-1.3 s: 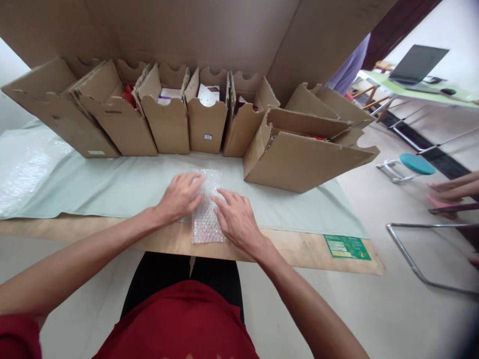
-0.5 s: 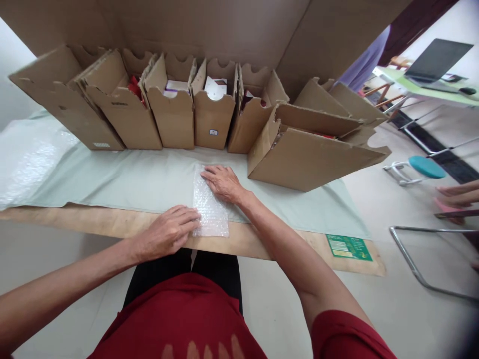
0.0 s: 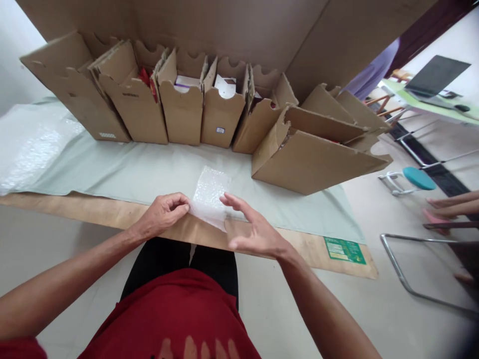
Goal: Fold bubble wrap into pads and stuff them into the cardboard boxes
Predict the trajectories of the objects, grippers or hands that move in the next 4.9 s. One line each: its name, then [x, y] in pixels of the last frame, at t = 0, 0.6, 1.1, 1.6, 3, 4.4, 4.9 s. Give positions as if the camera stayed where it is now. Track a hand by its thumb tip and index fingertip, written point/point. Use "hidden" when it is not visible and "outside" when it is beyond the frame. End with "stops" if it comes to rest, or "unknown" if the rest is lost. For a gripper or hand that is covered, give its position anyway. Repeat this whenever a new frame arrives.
bubble wrap sheet: [210, 198] [211, 193] [213, 195] [206, 199] outside [322, 167] hidden
cardboard box with cracker packet: [314, 155] [314, 155] [314, 155] [314, 155] [314, 155] [327, 157] [335, 152]
left hand: [190, 205]/[189, 210] [197, 198]/[198, 186] [199, 215]/[205, 200] [194, 195]/[192, 195] [304, 145]/[312, 138] [298, 157]/[306, 162] [286, 153]/[299, 122]
right hand: [220, 237]/[220, 192] [219, 203]/[222, 184] [216, 210]/[208, 207] [214, 192]/[211, 184] outside [319, 166]/[320, 164] [396, 151]/[392, 139]

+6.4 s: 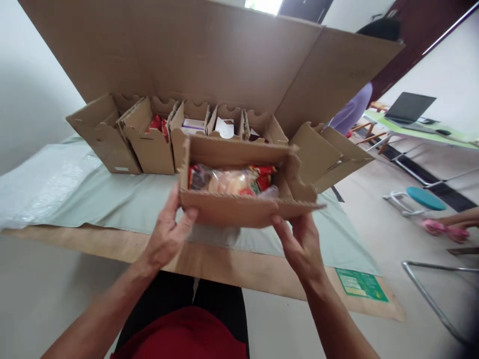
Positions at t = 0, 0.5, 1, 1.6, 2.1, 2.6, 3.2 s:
bubble wrap sheet: [268, 193] [295, 217] [316, 200] [342, 235] hidden hidden hidden
cardboard box with cracker packet: [243, 187] [266, 216] [298, 211] [339, 213] [336, 205] [312, 180] [296, 158]
left hand: [189, 203]/[185, 177] [234, 281]/[221, 232] [275, 303]/[282, 250] [287, 188]/[290, 172] [265, 218]/[268, 202] stops
right hand: [267, 210]/[271, 197] [314, 218]/[303, 202] unknown

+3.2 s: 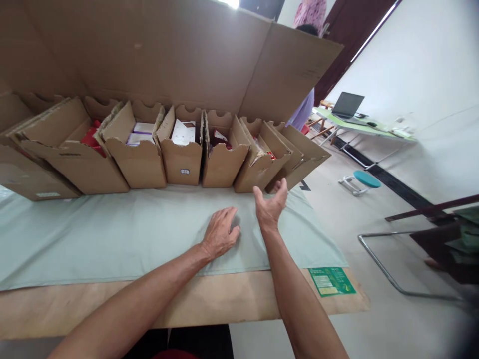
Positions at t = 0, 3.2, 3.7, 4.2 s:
cardboard box with cracker packet: [260, 160] [245, 153] stops
cardboard box with dark red pouches: [223, 152] hidden [259, 243] [251, 236]
right hand: [256, 185]/[280, 175] [309, 177]/[308, 170] [253, 188]/[246, 170] [271, 288]/[270, 281]

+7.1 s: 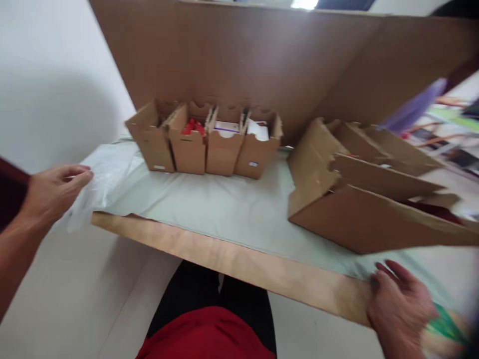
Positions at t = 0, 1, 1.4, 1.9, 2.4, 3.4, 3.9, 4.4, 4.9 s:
bubble wrap sheet: [94, 184] [236, 241] [242, 252] [247, 234] [244, 232] [257, 236] [257, 229] [253, 233] [253, 232]
left hand: [90, 173]/[93, 177] [212, 238]/[216, 229] [197, 278]/[220, 251] [214, 231]/[212, 235] [212, 225]/[211, 212] [241, 273]/[262, 263] [243, 255]/[251, 257] [238, 251]/[241, 253] [236, 234]/[238, 231]

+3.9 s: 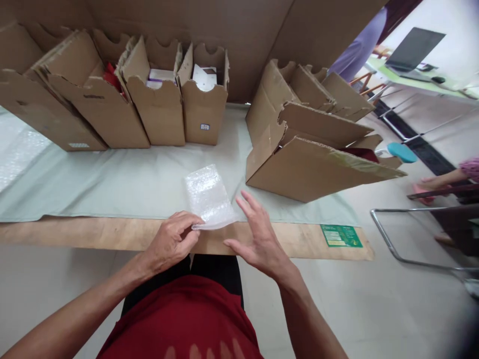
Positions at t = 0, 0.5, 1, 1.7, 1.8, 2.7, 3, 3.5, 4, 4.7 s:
cardboard box with dark red pouches: [318, 157] [318, 157] [318, 157] [318, 157] [318, 157] [331, 158] [333, 158] [331, 155] [316, 164] [307, 120]
bubble wrap sheet: [210, 198] [207, 203] [207, 201] [205, 222] [209, 224] outside [349, 165] [337, 165] [340, 160] hidden
left hand: [196, 229]/[206, 228] [191, 226]/[196, 227] [190, 208]/[193, 204] [196, 215]/[188, 196] [207, 221]/[197, 193] [318, 173]/[331, 180] [311, 179]/[333, 185] [310, 175]/[343, 168] [301, 162]/[280, 134] [241, 144]/[226, 117]
right hand: [228, 236]/[233, 199] [217, 221]/[213, 222] [215, 222]/[212, 206] [218, 215]/[210, 212] [218, 230]/[221, 196] outside [363, 162]/[346, 161] [361, 162]/[336, 154] [359, 188]/[354, 169] [372, 161]/[344, 149]

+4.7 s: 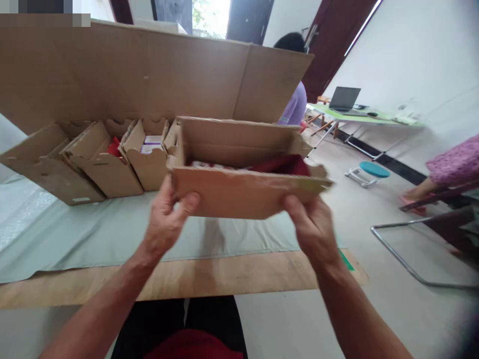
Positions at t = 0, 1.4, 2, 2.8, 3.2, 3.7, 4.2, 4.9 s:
cardboard box with dark red pouches: [245, 172] [238, 203] [236, 188] [227, 155] [222, 147] stops
bubble wrap sheet: hidden [236, 213] [227, 195] [218, 152] [217, 148] hidden hidden hidden
cardboard box with white carton: [172, 138] [172, 138] [172, 138] [172, 138] [172, 138] [171, 144] [230, 207] [270, 189]
left hand: [199, 194]/[192, 174] [206, 178]/[203, 171] [219, 211]/[213, 190] unknown
right hand: [284, 197]/[277, 187] [241, 276]/[250, 250] [242, 224]/[245, 212] [232, 191]/[236, 186] [231, 196]/[230, 191] [190, 154]/[186, 147] [295, 217]/[291, 200] [277, 206]/[287, 196]

